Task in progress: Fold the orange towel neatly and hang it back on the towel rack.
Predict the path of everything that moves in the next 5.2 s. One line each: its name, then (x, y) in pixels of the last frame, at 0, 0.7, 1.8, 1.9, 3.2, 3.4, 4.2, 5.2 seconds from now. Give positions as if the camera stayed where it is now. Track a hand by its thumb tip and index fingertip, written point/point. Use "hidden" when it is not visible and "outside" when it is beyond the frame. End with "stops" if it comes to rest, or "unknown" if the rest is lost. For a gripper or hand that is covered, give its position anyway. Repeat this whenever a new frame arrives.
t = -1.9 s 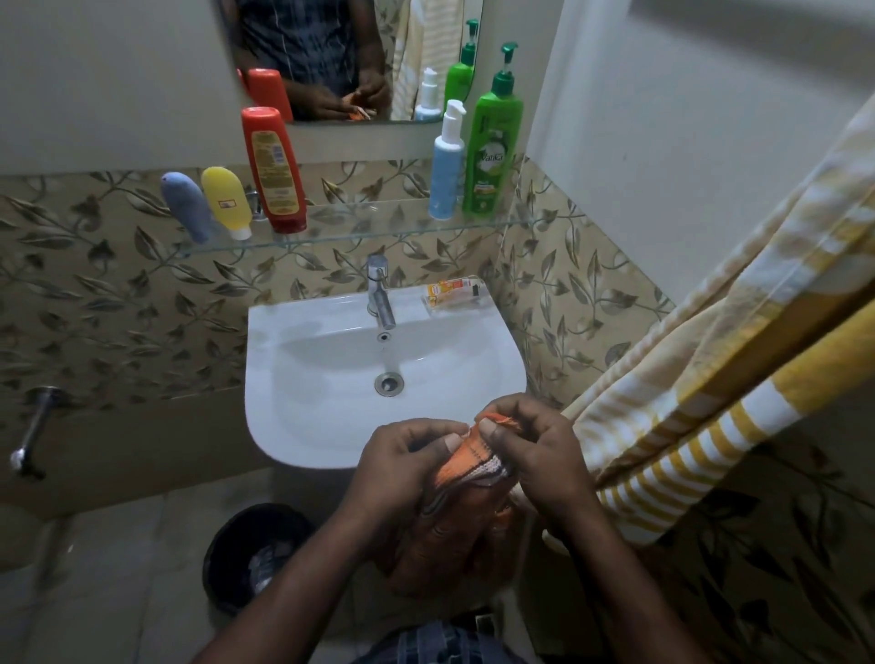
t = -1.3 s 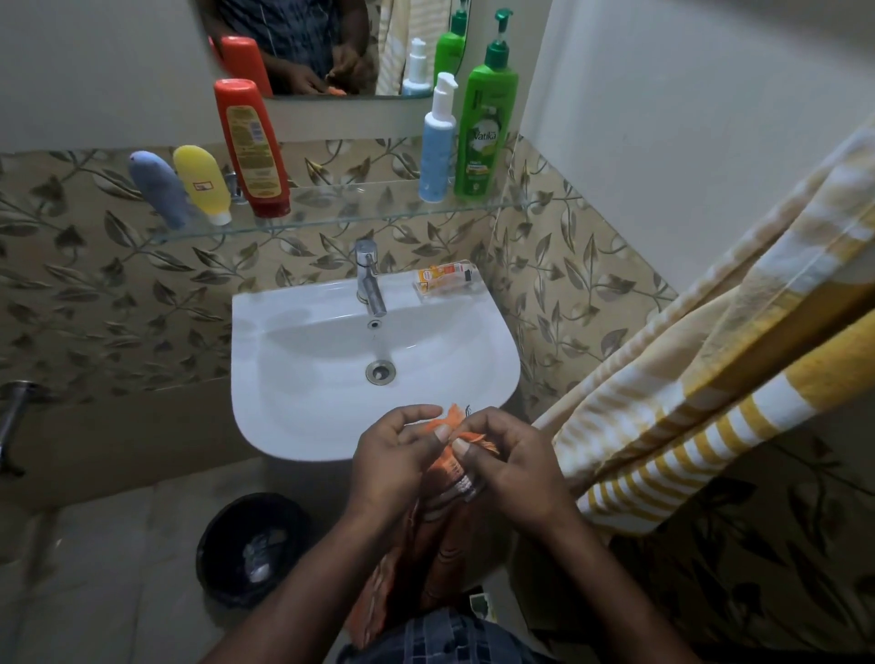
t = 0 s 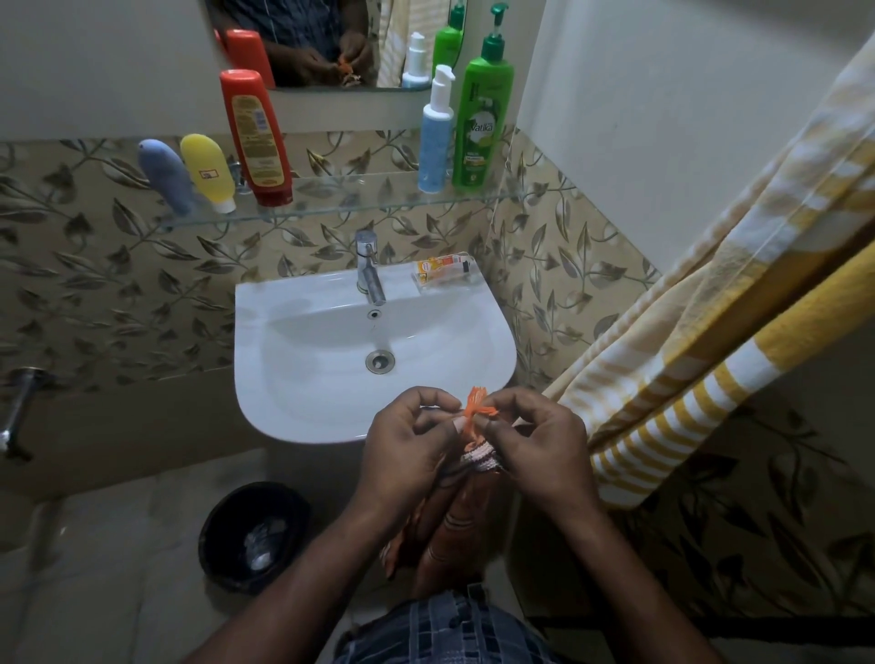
orange striped towel: (454, 496) (452, 508) (467, 495) (468, 499) (445, 526) (445, 526) (458, 502) (462, 483)
left hand: (466, 421)/(459, 408) (467, 421)/(439, 421) (476, 429)/(479, 427) (477, 428)/(481, 433) (476, 443)/(474, 440) (474, 445)/(469, 442) (457, 455)/(450, 446) (448, 433)/(457, 420)
right hand: (478, 421)/(480, 413) (476, 418)/(480, 409) (495, 400)/(503, 398) (495, 399)/(502, 394) (472, 451)/(480, 443) (474, 452)/(487, 450) (499, 383)/(498, 382) (517, 361)/(516, 360)

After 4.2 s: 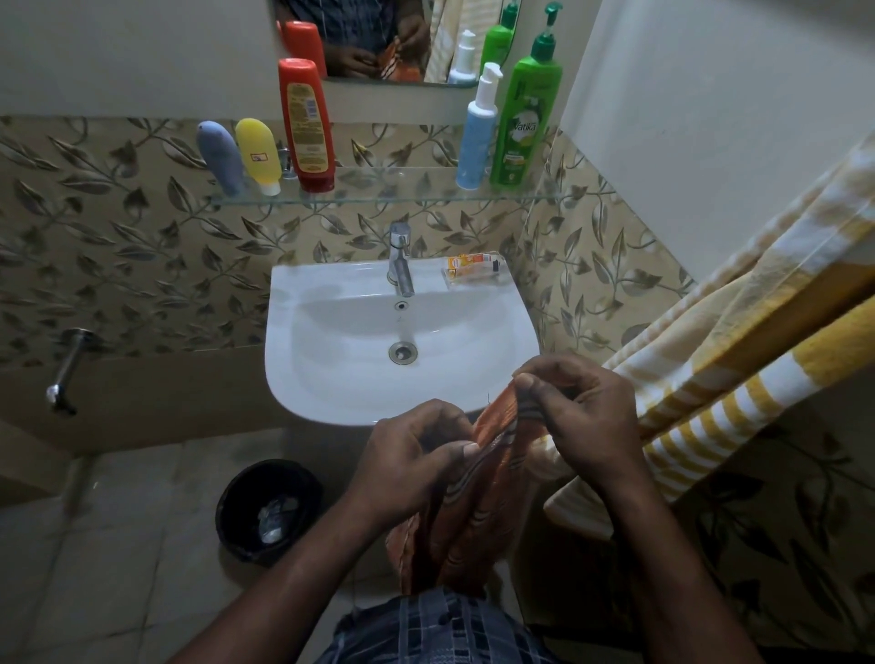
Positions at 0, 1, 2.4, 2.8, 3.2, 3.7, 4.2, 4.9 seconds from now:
orange striped towel: (472, 490) (477, 473) (481, 477) (468, 510) (489, 487) (492, 480) (471, 501) (484, 493)
left hand: (475, 444)/(468, 435) (468, 423)/(477, 411) (454, 393)/(447, 427) (474, 415)/(476, 434) (465, 438)/(460, 432) (455, 427)/(457, 436) (465, 433)/(473, 428) (454, 433)/(452, 441)
right hand: (522, 378)/(521, 376) (542, 358)/(541, 356) (549, 368)/(547, 357) (480, 425)/(478, 419) (552, 382)/(556, 384) (569, 370)/(573, 372) (475, 448)/(457, 414) (531, 401)/(534, 406)

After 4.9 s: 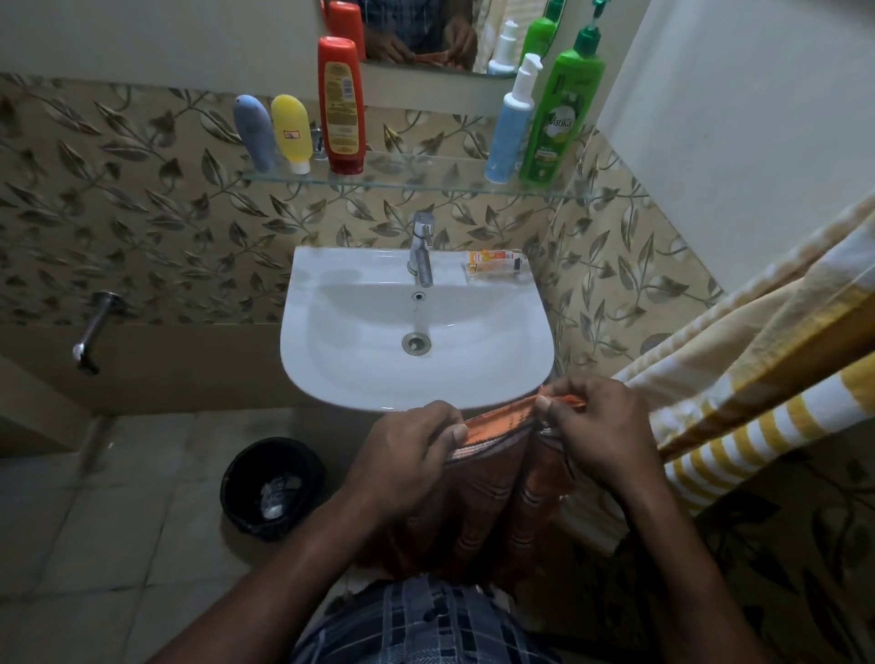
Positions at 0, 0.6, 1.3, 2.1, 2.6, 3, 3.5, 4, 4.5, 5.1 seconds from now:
orange striped towel: (485, 486) (474, 464) (467, 479) (470, 460) (462, 465) (471, 467) (469, 462) (456, 485) (472, 475) (488, 452)
left hand: (461, 423)/(458, 431) (438, 396)/(438, 423) (460, 406)/(462, 415) (426, 424)/(433, 404) (427, 424)/(435, 415) (430, 407)/(431, 425) (435, 398)/(442, 409) (459, 425)/(455, 417) (401, 408)/(419, 397) (379, 401)/(386, 394)
right hand: (542, 399)/(544, 404) (528, 395)/(527, 394) (499, 417)/(491, 380) (491, 399)/(498, 398) (479, 401)/(480, 395) (533, 388)/(536, 384) (507, 405)/(502, 366) (475, 426)/(479, 423) (526, 403)/(528, 403) (566, 380)/(567, 376)

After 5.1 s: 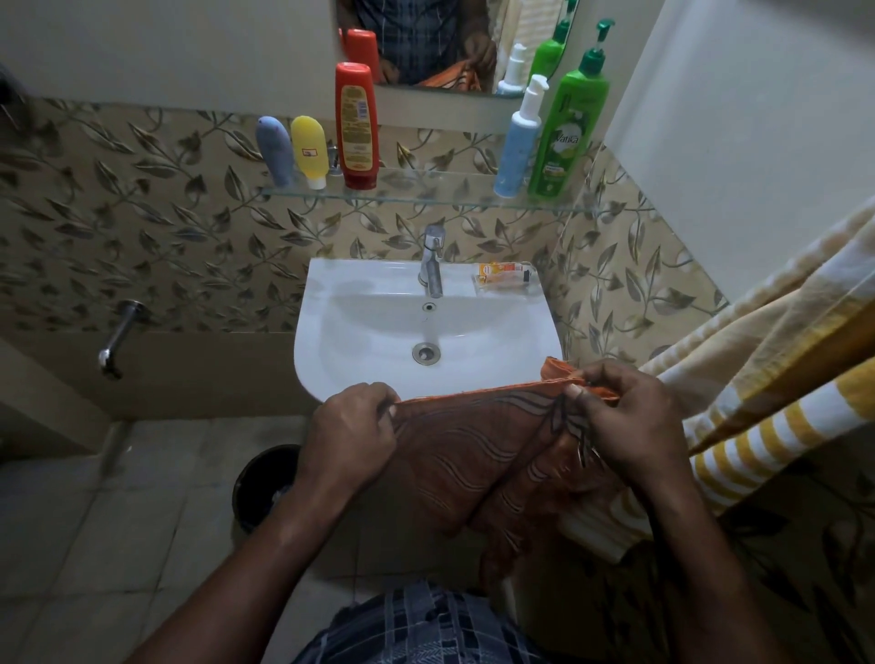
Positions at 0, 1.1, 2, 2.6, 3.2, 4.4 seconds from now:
orange striped towel: (492, 459) (472, 484) (442, 488) (454, 470) (455, 455) (458, 464)
left hand: (387, 407)/(394, 400) (462, 445)/(470, 435) (453, 415)/(452, 402) (472, 401)/(464, 410) (447, 393)/(460, 390) (469, 397)/(488, 389)
right hand: (570, 388)/(571, 385) (505, 395)/(505, 391) (479, 419)/(476, 418) (483, 395)/(481, 397) (493, 388)/(491, 372) (479, 391)/(482, 390)

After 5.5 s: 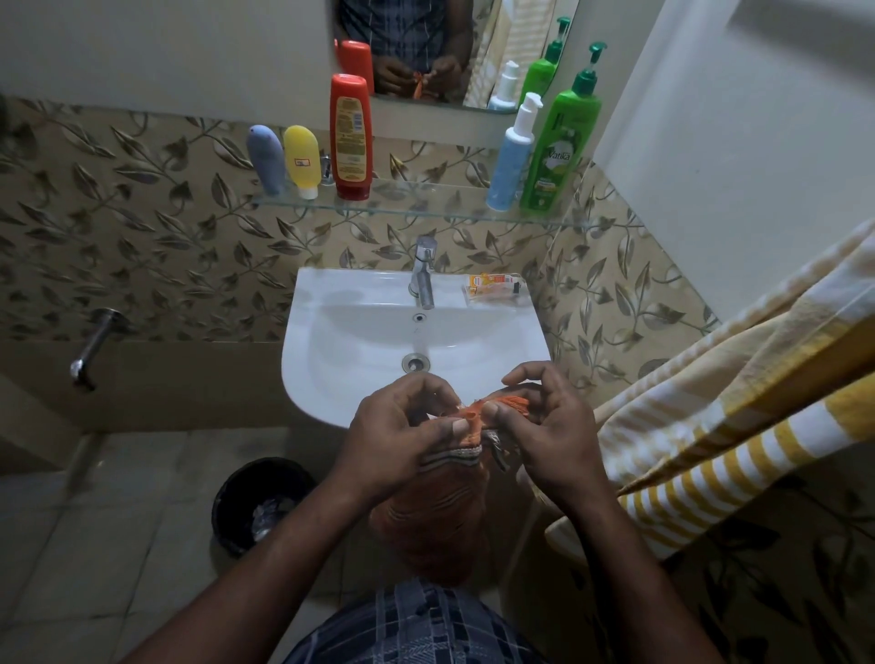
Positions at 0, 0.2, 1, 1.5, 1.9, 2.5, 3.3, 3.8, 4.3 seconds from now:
orange striped towel: (444, 493) (438, 495) (444, 501) (455, 502) (455, 502) (464, 462) (445, 449) (441, 448) (428, 416)
left hand: (463, 421)/(456, 407) (465, 421)/(457, 409) (458, 421)/(454, 418) (466, 414)/(455, 413) (482, 420)/(468, 411) (366, 462)/(367, 465) (332, 409)/(325, 418) (337, 428)/(333, 424) (318, 394)/(318, 398)
right hand: (487, 406)/(507, 380) (484, 409)/(505, 387) (491, 411)/(501, 405) (490, 413)/(508, 411) (494, 418)/(517, 409) (571, 379)/(589, 369) (571, 364)/(586, 360) (567, 351)/(576, 349) (539, 331)/(549, 326)

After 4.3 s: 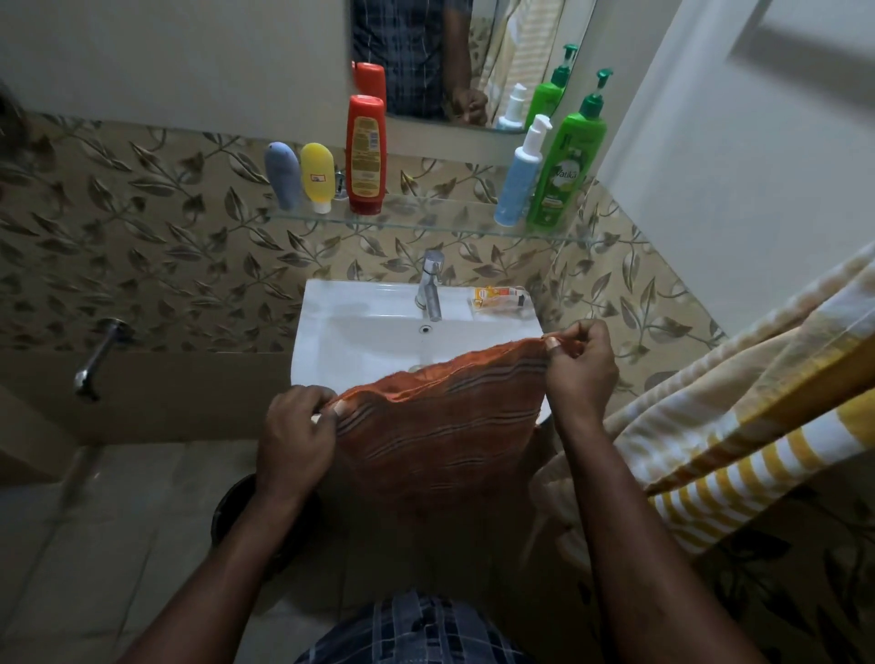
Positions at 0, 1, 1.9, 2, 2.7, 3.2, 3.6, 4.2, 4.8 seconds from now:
orange striped towel: (444, 427) (417, 413) (440, 405) (434, 412) (477, 440) (469, 422) (465, 414) (463, 424) (478, 441)
left hand: (335, 404)/(335, 409) (321, 331)/(320, 337) (343, 297)/(344, 311) (362, 306)/(361, 322) (485, 369)/(485, 358) (345, 303)/(344, 304) (325, 306)/(325, 311) (432, 317)/(428, 324) (478, 340)/(475, 334)
right hand: (551, 344)/(562, 338) (555, 335)/(556, 326) (558, 332)/(575, 325) (547, 341)/(565, 333) (502, 358)/(528, 378) (641, 349)/(645, 360) (626, 328)/(628, 343) (523, 332)/(545, 359) (497, 337)/(524, 365)

